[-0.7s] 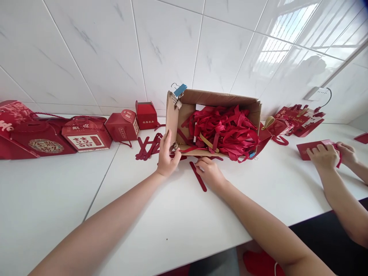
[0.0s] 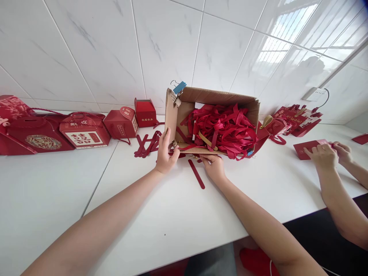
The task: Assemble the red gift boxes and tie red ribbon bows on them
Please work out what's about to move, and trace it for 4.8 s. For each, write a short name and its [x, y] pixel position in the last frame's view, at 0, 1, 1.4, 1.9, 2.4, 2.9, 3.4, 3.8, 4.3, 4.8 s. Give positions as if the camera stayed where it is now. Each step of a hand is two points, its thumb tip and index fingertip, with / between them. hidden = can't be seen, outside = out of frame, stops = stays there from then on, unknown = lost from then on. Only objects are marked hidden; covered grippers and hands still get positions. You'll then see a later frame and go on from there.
bunch of red satin ribbons: [224, 130] [224, 130] [224, 130] [224, 130] [224, 130] [224, 130] [224, 130] [224, 130] [212, 125] [206, 125]
right hand: [202, 157]/[197, 156] [174, 140]/[176, 136] [177, 144]/[179, 141] [185, 139]/[185, 139] [206, 172]/[203, 174] [203, 166]/[199, 169] [204, 166]/[199, 169] [235, 139]/[238, 138] [214, 130]/[216, 126] unknown

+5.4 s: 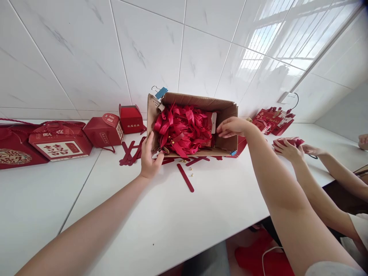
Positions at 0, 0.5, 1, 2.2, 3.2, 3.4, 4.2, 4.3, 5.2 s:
right hand: [218, 131]/[216, 132] [205, 136]/[207, 135] [205, 144]/[208, 143] [217, 149]/[214, 149] [217, 144]/[215, 144] [210, 148]/[211, 145] [220, 145]/[224, 149] [221, 148]/[223, 151] [202, 173]/[206, 177]

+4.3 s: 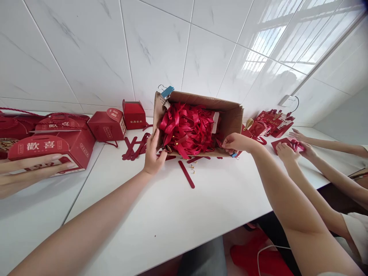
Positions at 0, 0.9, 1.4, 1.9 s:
right hand: [223, 147]/[224, 150] [203, 170]/[206, 174] [215, 158]/[217, 152] [220, 153]/[214, 151]

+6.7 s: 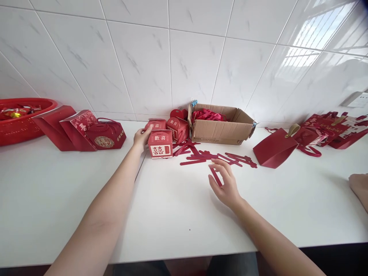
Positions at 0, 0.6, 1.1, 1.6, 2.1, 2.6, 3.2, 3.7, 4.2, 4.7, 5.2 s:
dark red gift box with gold emblem: [106, 137] [114, 134] [142, 134] stops
red floral gift bag: [81, 128] [81, 128] [81, 128] [92, 141] [104, 153] [124, 158] [166, 182] [201, 183] [196, 195] [195, 194] [199, 192]
plain red gift bag: [56, 127] [56, 127] [56, 127] [71, 131] [84, 134] [107, 142] stops
left hand: [152, 126]/[151, 130] [128, 135]/[118, 129] [96, 116]/[55, 102] unknown
right hand: [212, 175]/[209, 168] [211, 176]/[207, 170] [213, 175]/[209, 169] [213, 174]/[210, 167] [220, 170]/[216, 166] [247, 159]/[243, 153] [231, 151]/[229, 143] [203, 168]/[205, 164] [226, 145]/[213, 148] [230, 164]/[224, 164] [221, 165]/[217, 162]

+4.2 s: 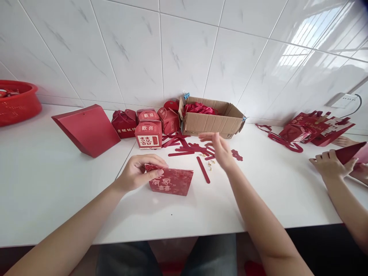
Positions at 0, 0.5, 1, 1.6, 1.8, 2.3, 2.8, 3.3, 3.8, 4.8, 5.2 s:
red floral gift bag: [171, 180] [171, 180] [174, 178] [173, 179] [174, 177] [180, 176] stops
red handle strip: hidden hidden hidden hidden hidden [195, 142] [177, 114] [154, 110] [151, 119] [173, 159] [181, 175]
small gold fastener: hidden hidden [203, 154] [199, 151] [196, 149] [196, 143] [197, 128] [198, 131] [199, 134] [207, 127] hidden
left hand: [164, 172]/[167, 171] [161, 180]/[166, 176] [162, 177]/[166, 174] [162, 176]/[166, 173] [164, 173]/[168, 169] [170, 169]/[173, 165] [192, 123]/[182, 141] [183, 119]/[161, 142] [186, 123]/[181, 147] [187, 142]/[206, 140] [193, 150]/[209, 143]
right hand: [208, 137]/[197, 140] [216, 157]/[210, 157] [208, 158]/[204, 155] [201, 151]/[199, 153] [197, 151]/[196, 151] [196, 143]/[196, 144] [198, 129]/[199, 129] [201, 130]/[200, 133] [201, 133]/[201, 137] [208, 136]/[209, 135] [206, 150]/[199, 157]

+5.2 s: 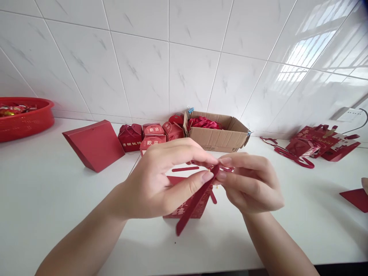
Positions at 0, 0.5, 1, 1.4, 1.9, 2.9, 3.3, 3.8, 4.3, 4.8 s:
red handle strip: [194, 203] [202, 214] [208, 222] [210, 211] [198, 189] [183, 156] [202, 153] [202, 155] [205, 154] [205, 157]
small gold fastener: hidden hidden hidden hidden [208, 147] [206, 155] [210, 157] [211, 155] [213, 154] [211, 150]
left hand: [206, 173]/[225, 167] [208, 181]/[230, 185] [203, 167]/[209, 180] [203, 160]/[207, 171] [181, 142]/[192, 127] [192, 138]/[195, 138] [203, 154]/[206, 162] [202, 156]/[205, 166] [204, 158]/[209, 165] [203, 161]/[211, 164]
right hand: [219, 174]/[213, 182] [219, 183]/[215, 187] [214, 178]/[208, 181] [213, 167]/[209, 172] [210, 156]/[210, 157] [205, 159]/[207, 160] [212, 159]/[214, 161] [214, 158]/[215, 160] [213, 159]/[215, 160] [212, 160]/[215, 153]

